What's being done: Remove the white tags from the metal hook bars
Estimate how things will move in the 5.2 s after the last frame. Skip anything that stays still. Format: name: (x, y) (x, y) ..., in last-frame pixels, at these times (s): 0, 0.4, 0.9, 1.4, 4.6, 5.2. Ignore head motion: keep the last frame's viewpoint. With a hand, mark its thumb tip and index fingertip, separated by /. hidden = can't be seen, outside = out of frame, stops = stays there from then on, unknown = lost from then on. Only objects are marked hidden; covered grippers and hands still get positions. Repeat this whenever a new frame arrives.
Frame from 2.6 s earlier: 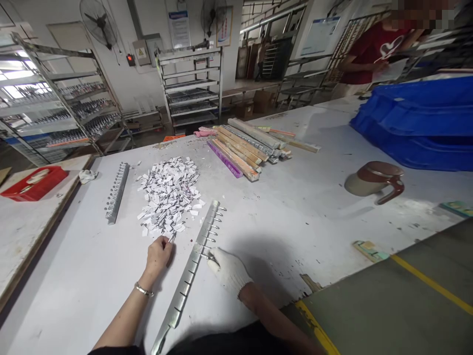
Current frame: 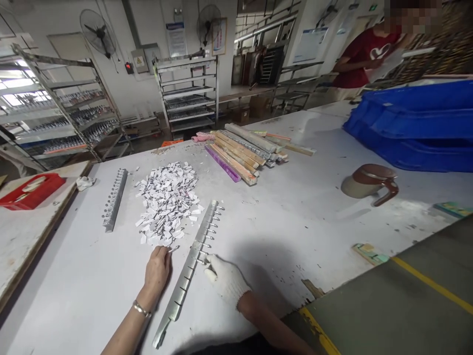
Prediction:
small white tag: (173, 249) (193, 276) (192, 284) (200, 297) hidden hidden
small white tag: hidden hidden hidden hidden (204, 317) (201, 304)
left hand: (168, 252)/(172, 254) (190, 270)/(187, 278) (192, 282)/(188, 293) (195, 295)/(190, 303) (200, 307)/(198, 311) (195, 298)/(191, 306)
right hand: (234, 309)/(237, 313) (231, 322)/(220, 320) (233, 318)/(229, 324) unknown

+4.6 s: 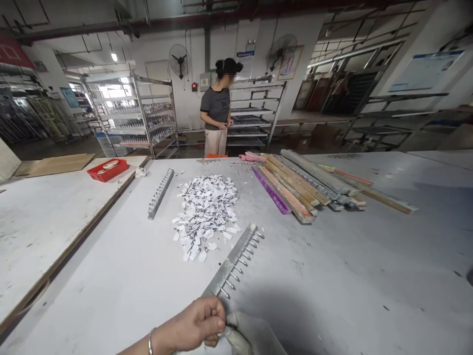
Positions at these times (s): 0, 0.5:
small white tag: (224, 332) (221, 318)
left hand: (227, 319)/(219, 323) (218, 308)/(211, 314)

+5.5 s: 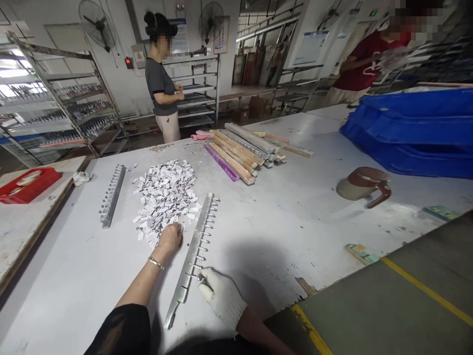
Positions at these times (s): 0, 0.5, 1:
small white tag: hidden (188, 266) (197, 301)
left hand: (178, 233)/(181, 230) (190, 268)/(187, 273) (195, 297)/(189, 310)

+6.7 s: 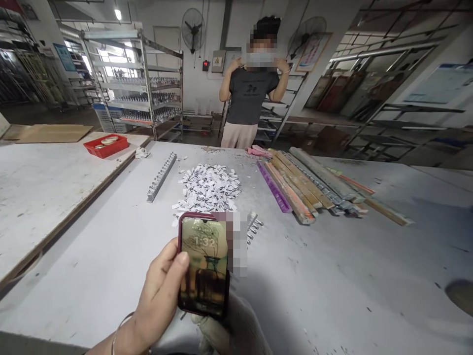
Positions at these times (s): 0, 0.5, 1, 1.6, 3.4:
smartphone in dark red case: (204, 265) (207, 257) (208, 260) (216, 258) (213, 267)
left hand: (188, 252)/(195, 232) (212, 286)/(186, 228) (217, 282)/(188, 231) (212, 283)/(198, 234) (189, 257)/(192, 239)
right hand: (194, 313)/(195, 308) (196, 310)/(189, 287) (201, 304)/(196, 288) (205, 311)/(200, 304) unknown

